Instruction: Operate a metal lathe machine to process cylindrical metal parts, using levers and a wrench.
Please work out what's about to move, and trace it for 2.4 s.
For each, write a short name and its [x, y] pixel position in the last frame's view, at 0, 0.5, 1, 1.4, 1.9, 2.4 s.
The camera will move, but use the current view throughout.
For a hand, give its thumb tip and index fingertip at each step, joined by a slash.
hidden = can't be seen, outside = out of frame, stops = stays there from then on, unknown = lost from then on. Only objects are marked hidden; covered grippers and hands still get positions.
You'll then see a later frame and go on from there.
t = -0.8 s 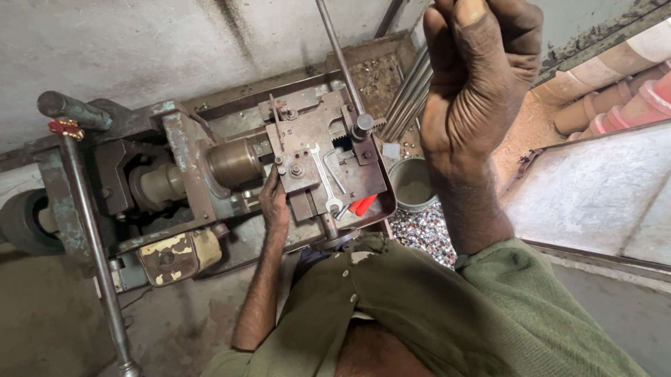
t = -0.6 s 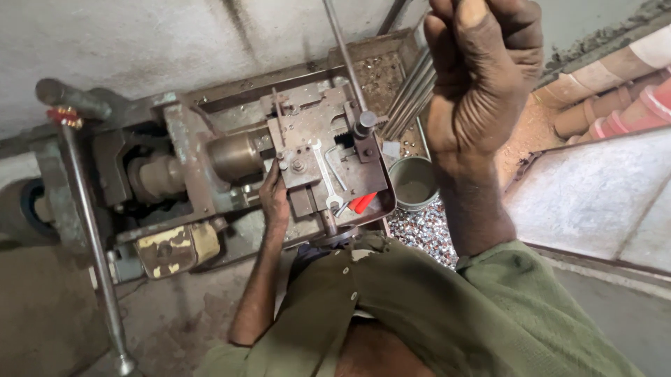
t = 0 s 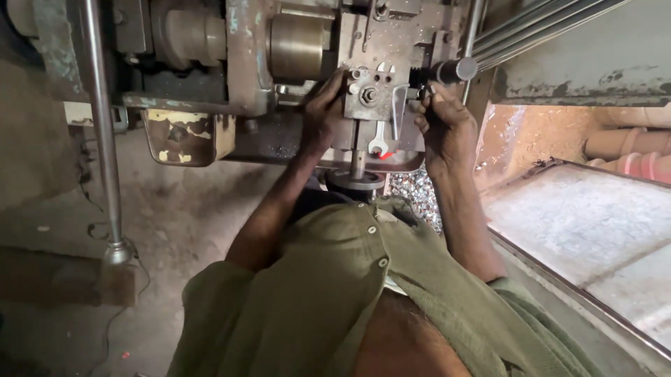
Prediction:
small metal tool bit: [428, 96] [405, 75] [382, 53] [366, 70] [361, 78] [361, 79]
left hand: [342, 93]/[341, 68] [344, 102]/[341, 76] [345, 109]/[342, 82] [341, 119]/[346, 87] [343, 118]/[347, 84] [342, 114]/[343, 81]
right hand: [437, 97]/[431, 83] [428, 70]/[436, 78] [391, 52]/[391, 40] [372, 68]/[376, 54] [370, 78]/[371, 63] [367, 77]/[370, 64]

